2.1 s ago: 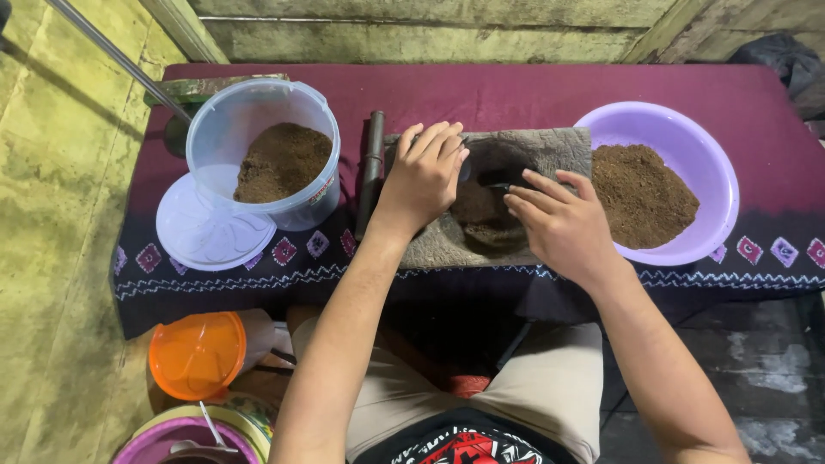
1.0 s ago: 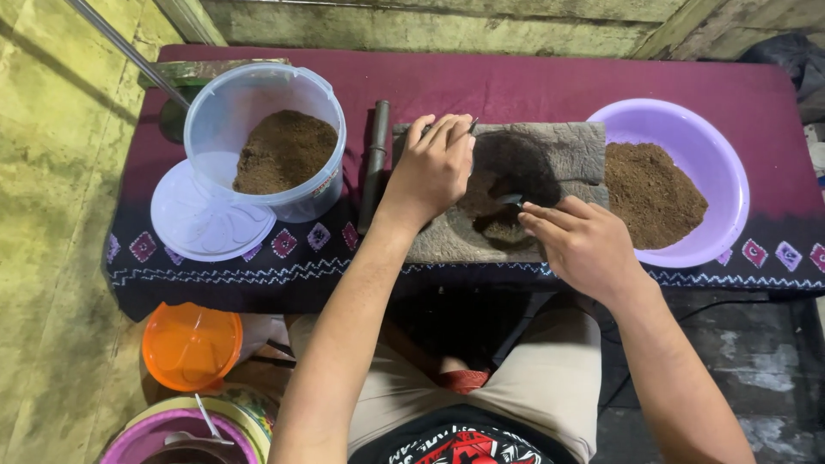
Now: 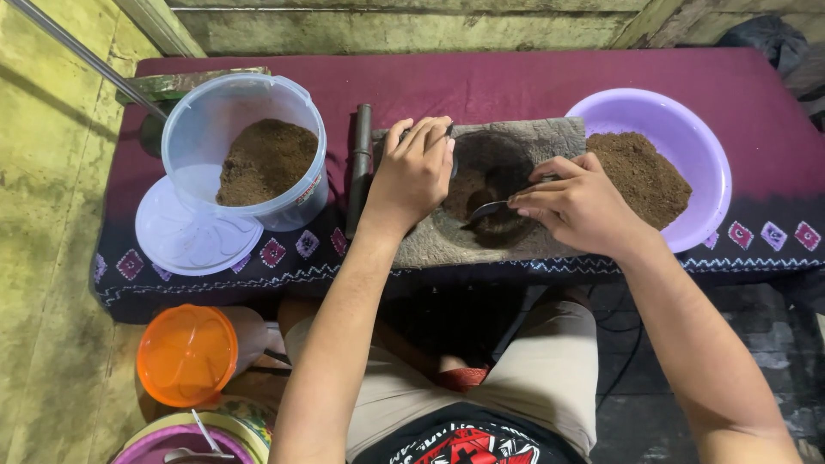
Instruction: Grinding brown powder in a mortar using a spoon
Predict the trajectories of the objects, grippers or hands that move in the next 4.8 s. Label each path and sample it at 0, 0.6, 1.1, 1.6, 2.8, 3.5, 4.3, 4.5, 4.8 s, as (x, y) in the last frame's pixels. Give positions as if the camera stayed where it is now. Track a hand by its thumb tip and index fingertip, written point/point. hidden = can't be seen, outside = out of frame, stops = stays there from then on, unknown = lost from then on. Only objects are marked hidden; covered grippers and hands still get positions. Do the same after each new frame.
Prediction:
shiny metal spoon: (508, 205) (496, 228) (536, 223) (686, 189) (470, 248) (467, 240) (502, 226) (493, 230) (502, 218)
dark spoon: (447, 133) (447, 138) (447, 142) (453, 149) (432, 158) (433, 148) stops
left hand: (450, 142)/(446, 138) (452, 143)/(447, 139) (452, 144)/(447, 143) (451, 144)/(451, 142) (436, 153)/(429, 148) stops
right hand: (520, 209)/(516, 205) (503, 236)/(503, 236) (548, 236)/(536, 232) (685, 206)/(687, 190) (470, 254)/(464, 235) (465, 244)/(456, 234) (510, 221)/(506, 219) (502, 220)/(522, 235) (517, 205)/(515, 203)

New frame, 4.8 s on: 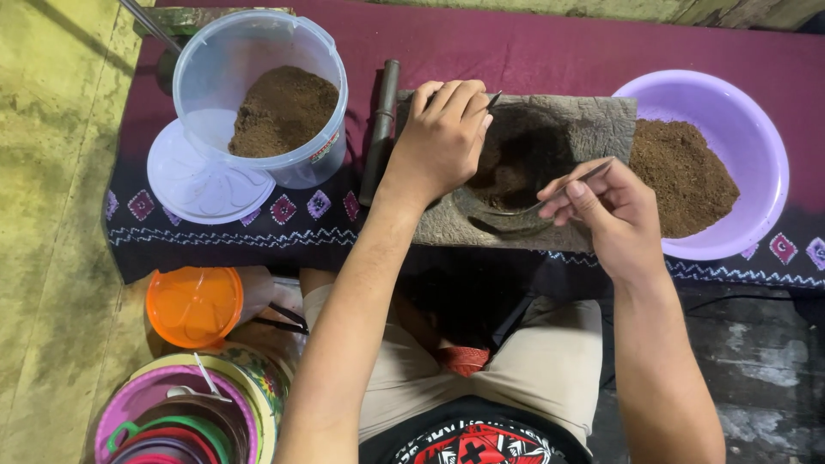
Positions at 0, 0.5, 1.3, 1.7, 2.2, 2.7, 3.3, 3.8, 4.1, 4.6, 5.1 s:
shiny metal spoon: (552, 198) (544, 203) (536, 191) (541, 173) (515, 181) (525, 192) (528, 210) (524, 218) (530, 223) stops
dark spoon: (489, 108) (489, 108) (486, 111) (485, 108) (488, 108) (485, 113) (500, 100) (503, 101) stops
left hand: (486, 116)/(485, 105) (486, 117)/(485, 104) (486, 116)/(488, 101) (487, 114)/(485, 103) (486, 118)/(488, 101) (485, 123)/(491, 98) (491, 117)/(492, 82) (493, 113)/(495, 87) stops
right hand: (572, 187)/(570, 185) (558, 186)/(565, 178) (553, 191)/(562, 180) (557, 185)/(546, 170) (526, 186)/(509, 168) (523, 186)/(509, 176) (510, 188)/(516, 180) (500, 190)/(476, 168) (503, 204)/(476, 188) (511, 202)/(486, 185) (514, 204)/(507, 189)

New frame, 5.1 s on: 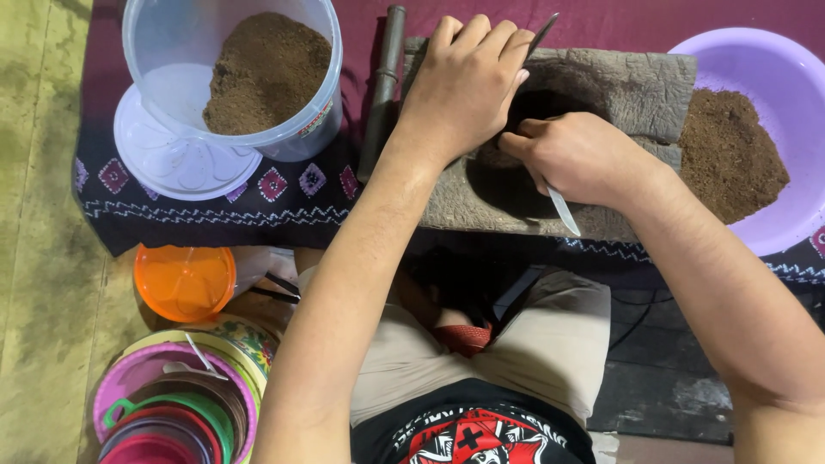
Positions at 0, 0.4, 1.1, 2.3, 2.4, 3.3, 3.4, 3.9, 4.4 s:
shiny metal spoon: (549, 188) (547, 193) (545, 192) (525, 190) (522, 173) (519, 168) (517, 176) (518, 174) (537, 178)
right hand: (530, 170)/(523, 152) (535, 165)/(522, 147) (534, 175)/(527, 151) (533, 163)/(527, 158) (537, 152)/(537, 142) (545, 169)/(551, 152) (540, 170)/(550, 156) (536, 176)/(540, 163) (524, 159)/(518, 148)

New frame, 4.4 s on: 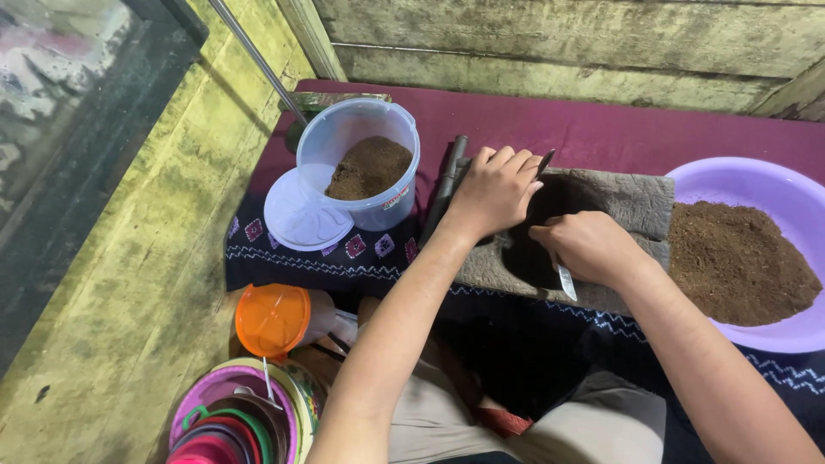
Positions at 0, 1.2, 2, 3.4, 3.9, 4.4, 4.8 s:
shiny metal spoon: (561, 266) (555, 216) (704, 187) (560, 256) stops
left hand: (537, 182)/(537, 162) (537, 183)/(535, 160) (535, 183)/(532, 163) (527, 177)/(521, 164) stops
right hand: (549, 249)/(544, 241) (547, 222)/(548, 223) (652, 151)/(646, 154) (553, 215)/(557, 212) (554, 221)/(559, 222) stops

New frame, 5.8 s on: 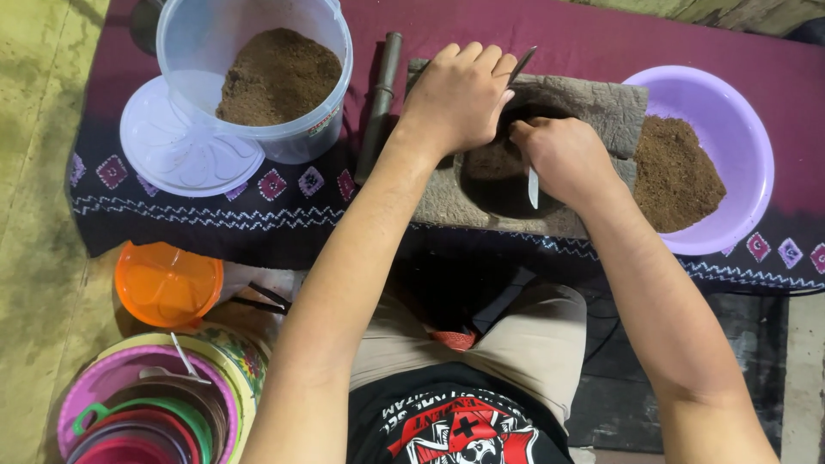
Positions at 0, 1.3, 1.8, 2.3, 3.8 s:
right hand: (526, 147)/(523, 139) (525, 139)/(528, 138) (528, 143)/(529, 138) (526, 148)/(530, 148) (522, 185)/(522, 183)

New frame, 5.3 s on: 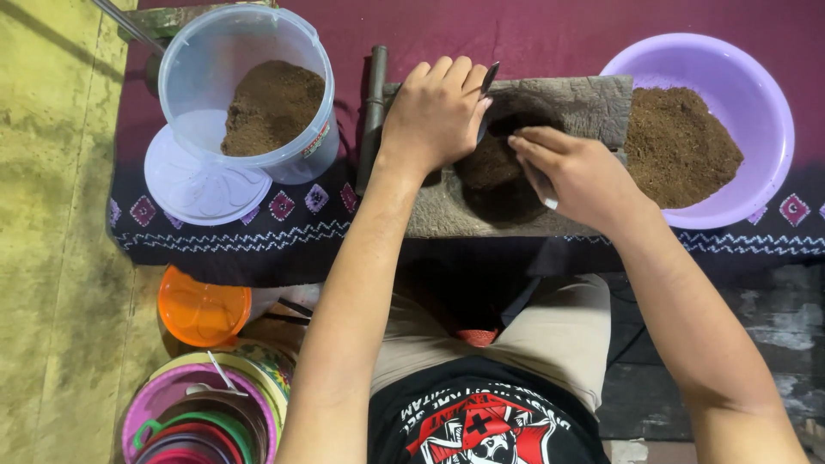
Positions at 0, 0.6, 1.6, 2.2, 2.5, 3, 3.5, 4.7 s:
shiny metal spoon: (532, 175) (540, 201) (536, 198) (512, 190) (500, 181) (527, 179) (524, 195) (650, 181)
right hand: (530, 162)/(515, 137) (542, 210)/(529, 191) (545, 225)/(535, 206) (519, 213)/(511, 196) (509, 209)/(498, 184) (539, 202)/(528, 187) (537, 199)/(532, 204) (667, 179)/(661, 171)

